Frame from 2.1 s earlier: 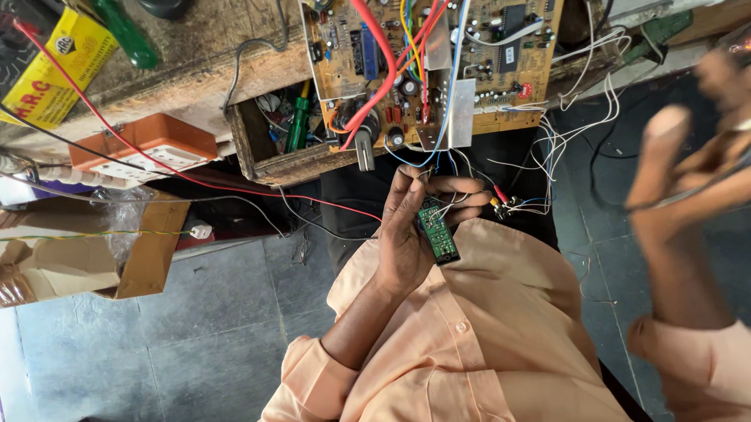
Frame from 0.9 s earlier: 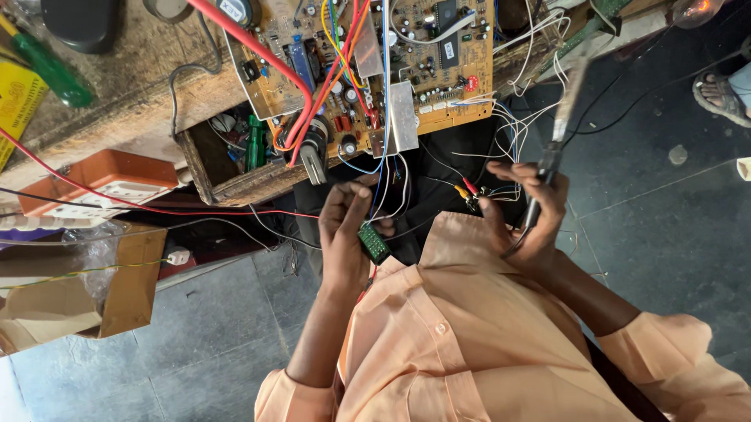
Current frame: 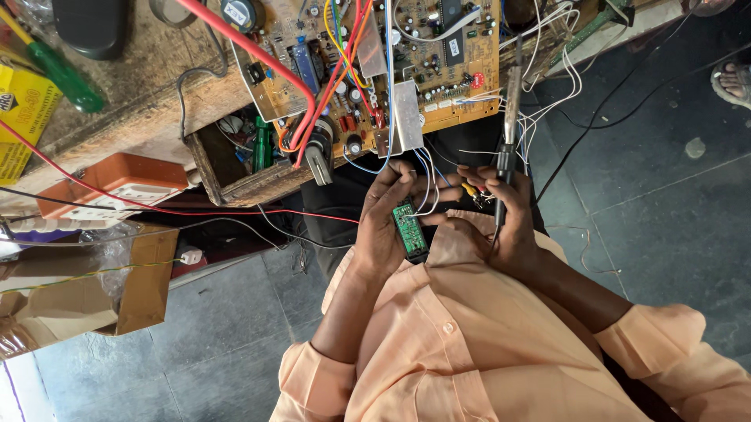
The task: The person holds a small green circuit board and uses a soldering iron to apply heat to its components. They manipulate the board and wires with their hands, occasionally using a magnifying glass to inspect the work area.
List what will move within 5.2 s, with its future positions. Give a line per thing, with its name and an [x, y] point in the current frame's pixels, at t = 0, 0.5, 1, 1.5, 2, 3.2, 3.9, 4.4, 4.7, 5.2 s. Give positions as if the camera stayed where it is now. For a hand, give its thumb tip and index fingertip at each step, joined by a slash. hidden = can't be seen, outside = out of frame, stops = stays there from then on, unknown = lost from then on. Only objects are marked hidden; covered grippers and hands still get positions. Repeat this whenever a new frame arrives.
soldering iron with black handle: [507, 158] [513, 163] [561, 164] [610, 150] [629, 156] [527, 149] [537, 136] [549, 135] [525, 140] [514, 141]
long green circuit board with black base: [410, 230] [412, 233] [412, 234] [405, 240] [391, 235] [403, 215] [416, 243] [400, 246] [414, 251] [412, 245]
small square green circuit board with wires: hidden hidden hidden [549, 187] [539, 194] [451, 195] [465, 186] [476, 194] [458, 201] [449, 201]
left hand: [405, 175]/[410, 175] [403, 179]/[407, 179] [403, 181]/[407, 176] [397, 185]/[402, 185] [425, 213]/[415, 207] [437, 191]/[433, 189] [423, 192]/[422, 195] [415, 204]/[414, 205] [426, 204]/[426, 200] [411, 208]/[414, 204]
right hand: [450, 218]/[489, 181] [471, 197]/[494, 187] [503, 199]/[542, 190] [510, 193]/[582, 180] [500, 201]/[595, 197] [445, 205]/[496, 188] [480, 206]/[534, 171] [494, 205]/[549, 173] [479, 212]/[525, 179] [472, 216]/[512, 180]

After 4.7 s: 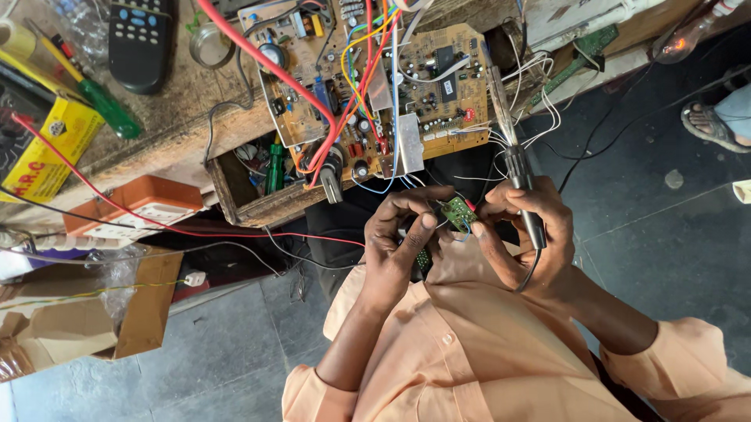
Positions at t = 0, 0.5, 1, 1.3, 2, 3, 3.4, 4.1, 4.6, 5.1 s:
soldering iron with black handle: [515, 161] [506, 162] [500, 164] [497, 170] [494, 169] [499, 168] [493, 173] [513, 159] [515, 162] [515, 165]
long green circuit board with black base: [420, 260] [418, 255] [413, 256] [411, 257] [416, 257] [427, 255] [434, 258] stops
small square green circuit board with wires: [459, 213] [451, 214] [446, 214] [441, 215] [438, 213] [443, 210] stops
left hand: [430, 217]/[430, 214] [417, 221]/[419, 218] [410, 222]/[411, 223] [409, 223]/[407, 223] [418, 231]/[414, 230] [446, 233]/[445, 225] [443, 232]/[447, 227] [448, 233]/[446, 225] stops
right hand: [478, 225]/[516, 192] [472, 229]/[506, 193] [469, 228]/[500, 195] [465, 228]/[494, 199] [463, 227]/[491, 198] [459, 226]/[495, 197] [462, 226]/[493, 201] [466, 223]/[508, 188] [463, 222]/[510, 188] [466, 224]/[511, 195]

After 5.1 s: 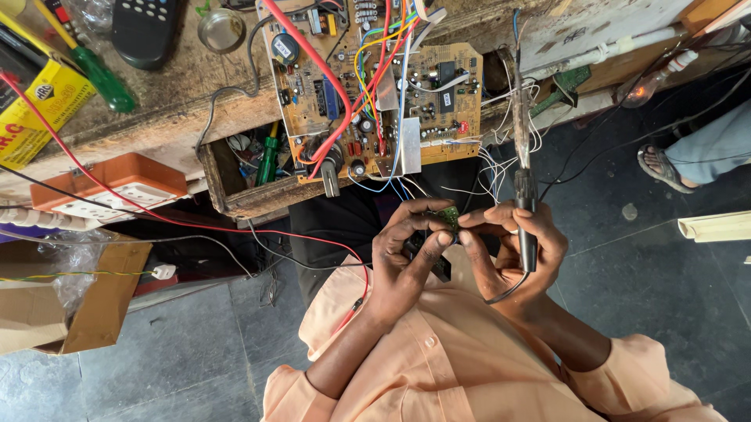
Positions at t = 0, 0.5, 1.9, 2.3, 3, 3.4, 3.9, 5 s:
soldering iron with black handle: [524, 182] [527, 173] [524, 190] [525, 186] [554, 217] [581, 240] [573, 219] [560, 251]
long green circuit board with black base: [437, 265] [428, 259] [412, 248] stops
small square green circuit board with wires: [448, 217] [448, 220] [445, 216] [445, 213] [439, 214] stops
left hand: [450, 237]/[449, 228] [453, 238]/[450, 234] [449, 234]/[442, 237] [446, 231]/[442, 234] [443, 230]/[435, 234] stops
right hand: [466, 234]/[520, 210] [468, 232]/[522, 199] [455, 231]/[514, 215] [457, 229]/[511, 212] [566, 267]/[575, 238] [637, 257]/[606, 236] [603, 211]/[576, 224] [608, 268]/[594, 239]

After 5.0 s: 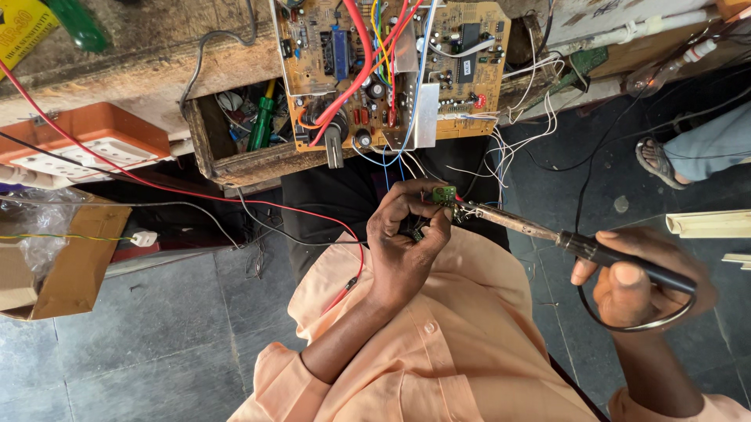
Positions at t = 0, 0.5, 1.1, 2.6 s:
soldering iron with black handle: [573, 243] [560, 253] [571, 251] hidden
right hand: [624, 263]/[609, 233] [601, 274]/[599, 244] [619, 279]/[608, 241] unknown

